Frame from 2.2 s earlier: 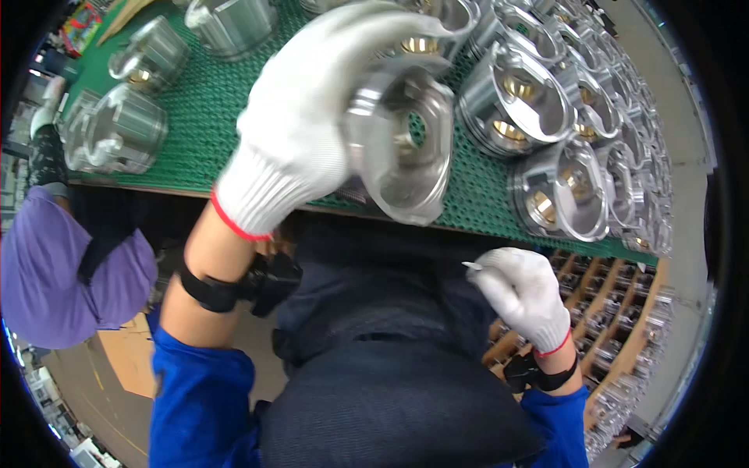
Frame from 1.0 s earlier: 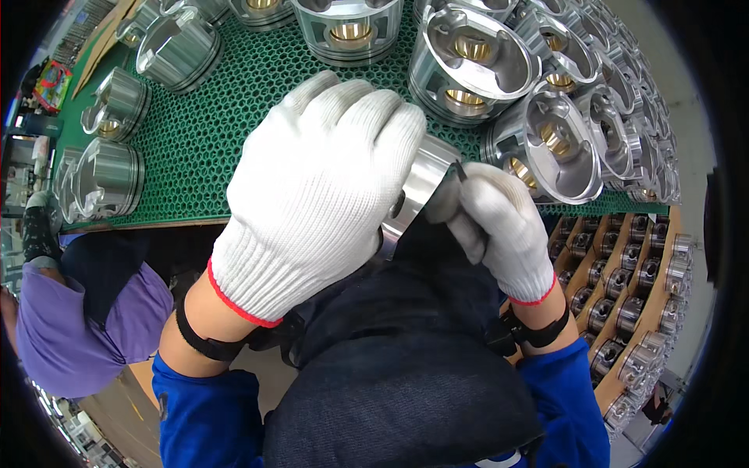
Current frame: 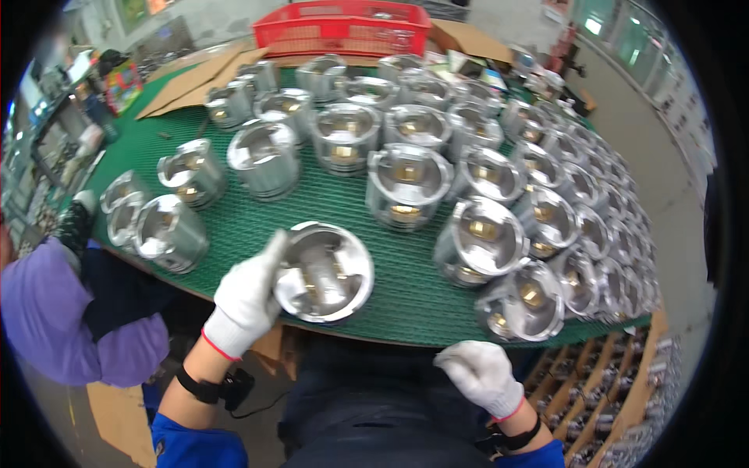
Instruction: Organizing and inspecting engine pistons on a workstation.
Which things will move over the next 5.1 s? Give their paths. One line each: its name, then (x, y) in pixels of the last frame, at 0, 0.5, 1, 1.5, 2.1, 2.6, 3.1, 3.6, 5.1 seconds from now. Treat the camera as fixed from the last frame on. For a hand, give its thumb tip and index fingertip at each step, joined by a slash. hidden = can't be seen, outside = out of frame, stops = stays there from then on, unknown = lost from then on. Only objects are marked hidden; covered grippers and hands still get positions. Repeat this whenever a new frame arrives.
aluminium engine piston: (323, 273) (335, 270) (348, 299) (360, 316) (349, 314) (316, 307) (334, 289) (334, 284) (330, 316)
thin deburring tool: (438, 339) (459, 325) (468, 323) (472, 320) (467, 319) (567, 290) (543, 287) stops
left hand: (286, 282)/(282, 232) (338, 330)/(333, 301) (323, 352)/(331, 312) (327, 378)/(327, 340) (321, 377)/(330, 338) (296, 360)/(288, 316) (305, 321)/(317, 298) (303, 323)/(325, 310) (310, 342)/(314, 342)
right hand: (441, 365)/(440, 360) (457, 331)/(449, 341) (462, 330)/(456, 323) (466, 325)/(455, 334) (459, 330)/(453, 324) (619, 272)/(612, 247) (622, 255)/(613, 229) (647, 179)/(635, 199) outside

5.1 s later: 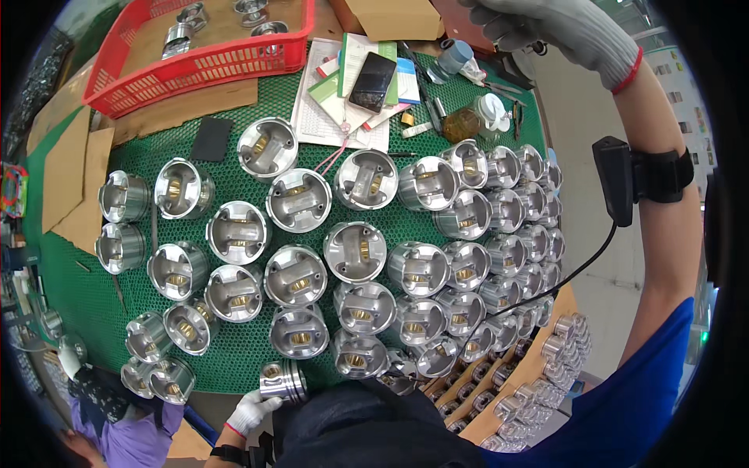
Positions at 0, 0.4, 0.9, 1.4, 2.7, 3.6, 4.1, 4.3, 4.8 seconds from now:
aluminium engine piston: (283, 381) (280, 382) (278, 383) (282, 386) (287, 381) (287, 381) (287, 381) (286, 384) (301, 383)
flat metal file: (153, 225) (153, 225) (153, 225) (153, 225) (153, 235) (204, 395) (392, 402) (343, 383) (387, 345)
left hand: (281, 401)/(281, 393) (277, 401)/(278, 391) (271, 402)/(272, 393) (279, 405)/(280, 400) (161, 290)/(152, 284) (240, 424)/(246, 418) (294, 428)/(288, 414) (281, 407)/(263, 387) (300, 413)/(291, 394)
right hand: outside/(464, 5) (491, 30)/(482, 38) (510, 52)/(499, 55) (390, 119)/(384, 120) (404, 250)/(406, 228) (418, 438)/(408, 408) (353, 435)/(346, 412) (354, 419)/(346, 399) (378, 397)/(371, 379)

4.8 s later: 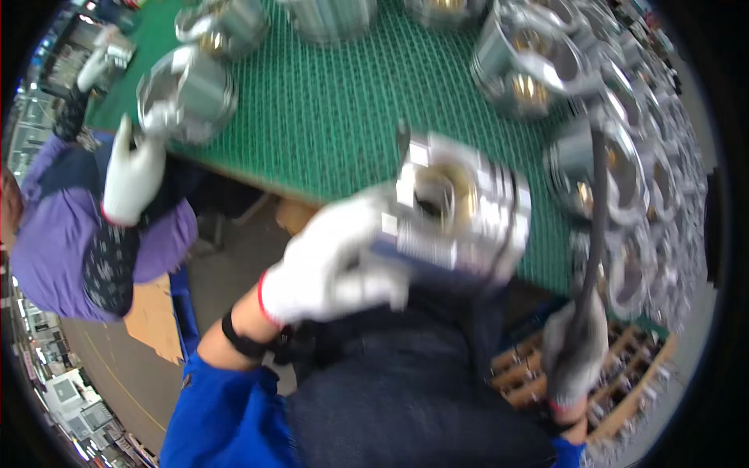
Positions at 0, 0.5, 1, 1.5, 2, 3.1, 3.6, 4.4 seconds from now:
aluminium engine piston: (454, 213) (443, 212) (444, 222) (449, 225) (448, 237) (432, 226) (424, 232) (443, 176)
flat metal file: (596, 228) (643, 229) (451, 191) (429, 190) (380, 182) (397, 181) (361, 133) (671, 332)
left hand: (406, 297)/(414, 235) (399, 279)/(407, 238) (391, 292)/(384, 245) (394, 291)/(389, 245) (395, 296)/(394, 253) (382, 298)/(378, 249) (375, 295)/(382, 248) (385, 230)/(384, 161)
right hand: (589, 308)/(557, 289) (602, 406)/(652, 318) (534, 293)/(484, 185) (494, 232)/(397, 146) (448, 237)/(388, 165) (466, 237)/(407, 147) (432, 181)/(387, 114) (657, 360)/(677, 340)

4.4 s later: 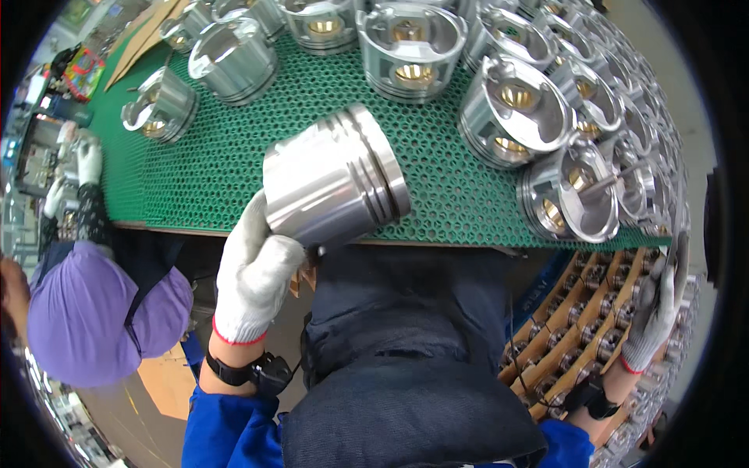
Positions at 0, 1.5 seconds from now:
aluminium engine piston: (335, 178) (129, 166)
flat metal file: (676, 240) (661, 191)
left hand: (312, 237)/(308, 182) (213, 163)/(215, 96)
right hand: (668, 273)/(684, 244) (650, 246)/(657, 214)

